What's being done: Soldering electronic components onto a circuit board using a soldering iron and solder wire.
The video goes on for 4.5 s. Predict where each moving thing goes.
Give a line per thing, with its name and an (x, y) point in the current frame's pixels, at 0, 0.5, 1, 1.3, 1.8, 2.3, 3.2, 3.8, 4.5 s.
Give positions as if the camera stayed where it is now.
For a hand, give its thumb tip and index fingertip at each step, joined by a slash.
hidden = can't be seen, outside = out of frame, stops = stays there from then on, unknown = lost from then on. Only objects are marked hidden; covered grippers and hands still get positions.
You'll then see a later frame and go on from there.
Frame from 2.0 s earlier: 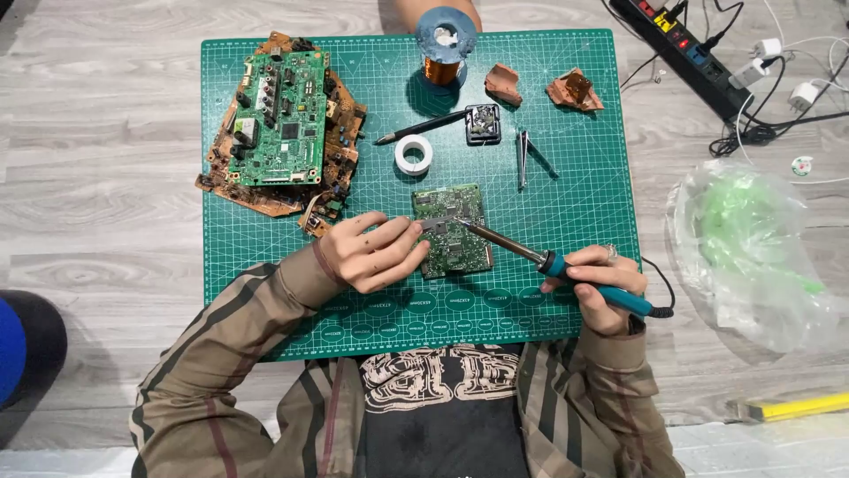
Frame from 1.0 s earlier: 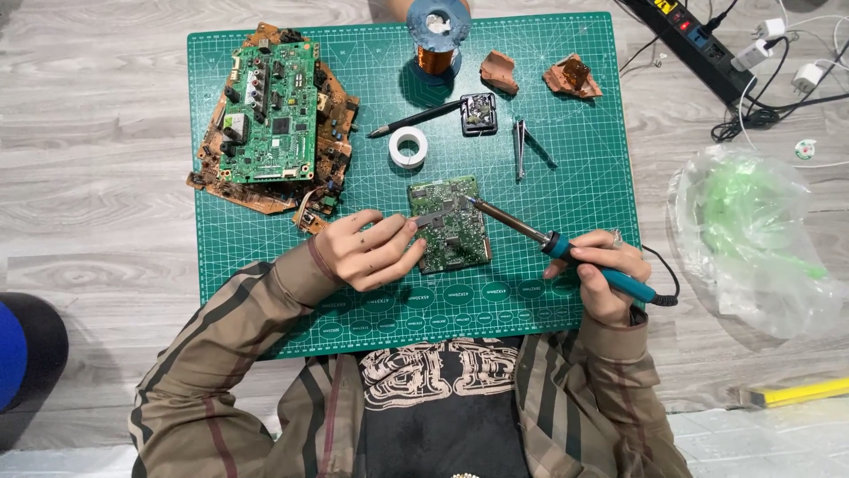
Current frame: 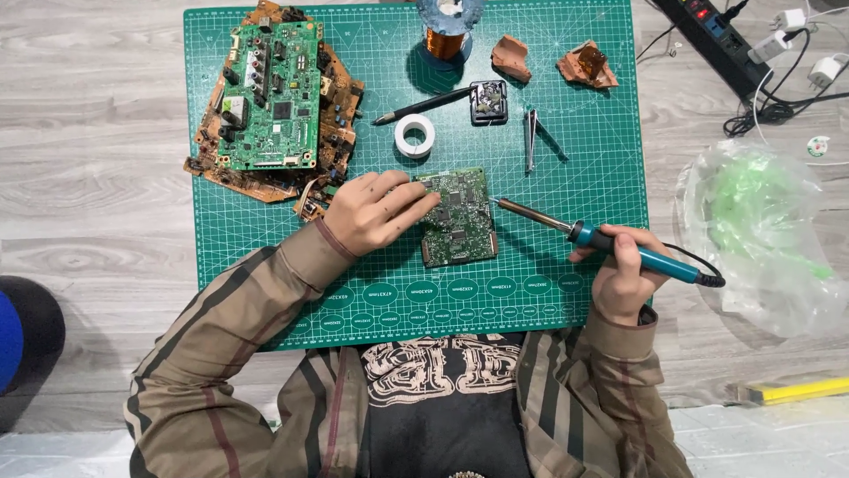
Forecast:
left hand: (430, 192)/(433, 195) (434, 179)/(430, 179) (424, 169)/(423, 176) (423, 168)/(424, 176) (424, 171)/(422, 179) (425, 175)/(424, 181) (425, 170)/(426, 177) (423, 167)/(425, 176) (431, 168)/(426, 170)

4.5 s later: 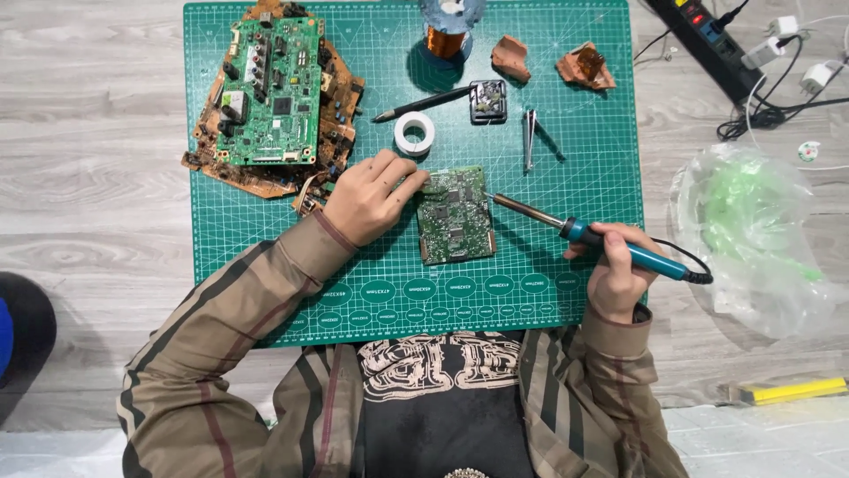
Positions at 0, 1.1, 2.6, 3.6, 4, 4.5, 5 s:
teal-handled soldering iron: (578, 231) (574, 220) (558, 217) (537, 221) stops
left hand: (428, 170)/(424, 171) (424, 170)/(427, 156) (412, 160)/(417, 156) (407, 160)/(419, 164) stops
right hand: (606, 233)/(592, 231) (599, 220)/(580, 218) (603, 238)/(570, 216) (571, 240)/(549, 219) stops

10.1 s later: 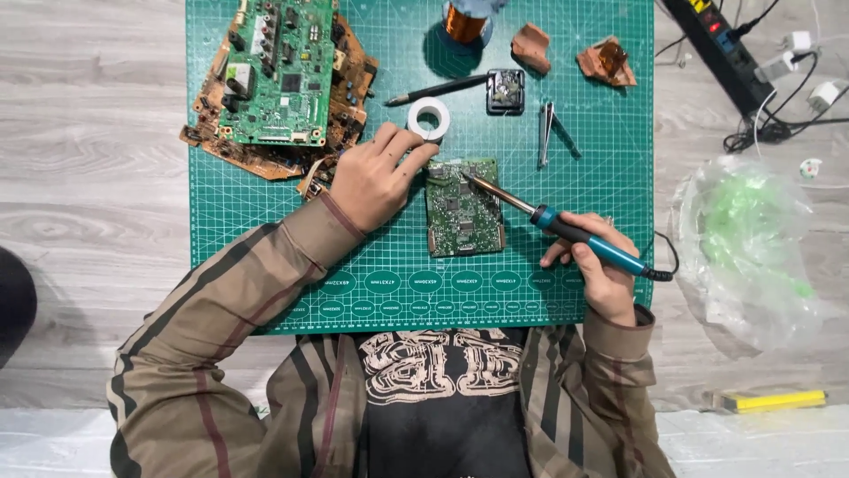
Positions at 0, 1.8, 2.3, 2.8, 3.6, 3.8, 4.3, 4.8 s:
teal-handled soldering iron: (549, 220) (551, 215) (568, 209) (607, 116) (581, 135) (570, 134) (563, 134) (560, 134)
metal tweezers: (434, 162) hidden hidden outside (399, 147) (399, 155) (410, 150) (408, 144)
right hand: (580, 243)/(563, 217) (579, 238)/(565, 211) (604, 231)/(584, 202) (651, 84)/(626, 102) (627, 108)/(603, 122) (613, 105)/(590, 121) (594, 102)/(574, 122) (590, 101)/(572, 122)

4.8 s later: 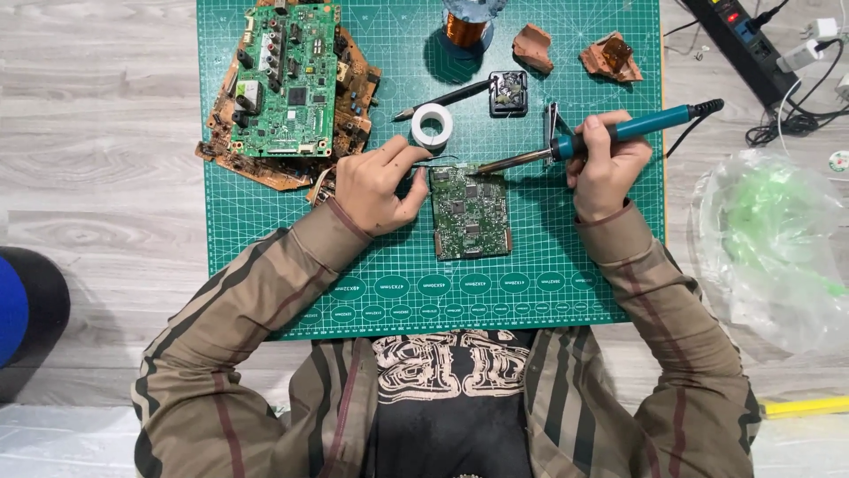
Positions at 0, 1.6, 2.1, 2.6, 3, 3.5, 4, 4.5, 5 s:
right hand: (597, 113)/(581, 134) (593, 105)/(578, 123) (587, 106)/(574, 123) (585, 105)/(571, 122) stops

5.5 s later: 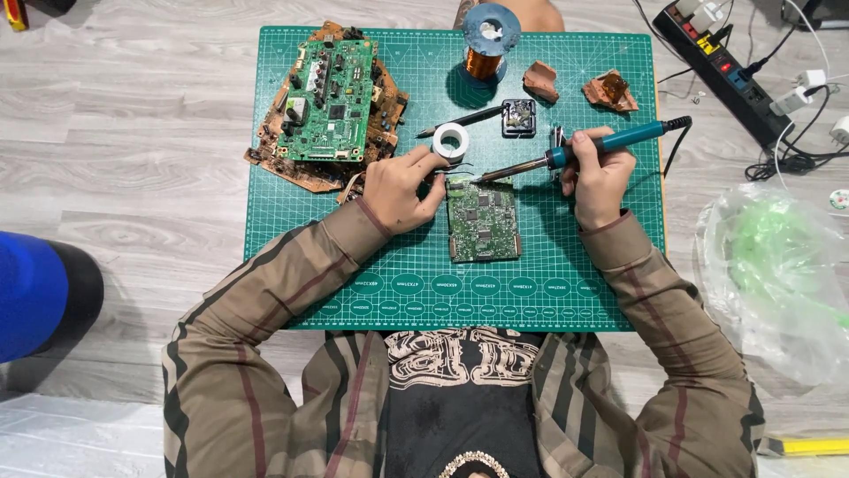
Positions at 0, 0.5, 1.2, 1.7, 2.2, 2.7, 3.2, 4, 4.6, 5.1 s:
teal-handled soldering iron: (561, 157) (559, 157) (559, 160) (559, 161) (560, 160) (559, 163) (557, 163) (552, 166) stops
right hand: (582, 133)/(571, 143) (580, 133)/(568, 144) (580, 133)/(569, 144) (580, 135)/(568, 147) (579, 136)/(568, 147) (579, 136)/(569, 149) (576, 138)/(566, 149) (571, 142)/(561, 152) (563, 146)/(556, 157) (565, 145)/(556, 157)

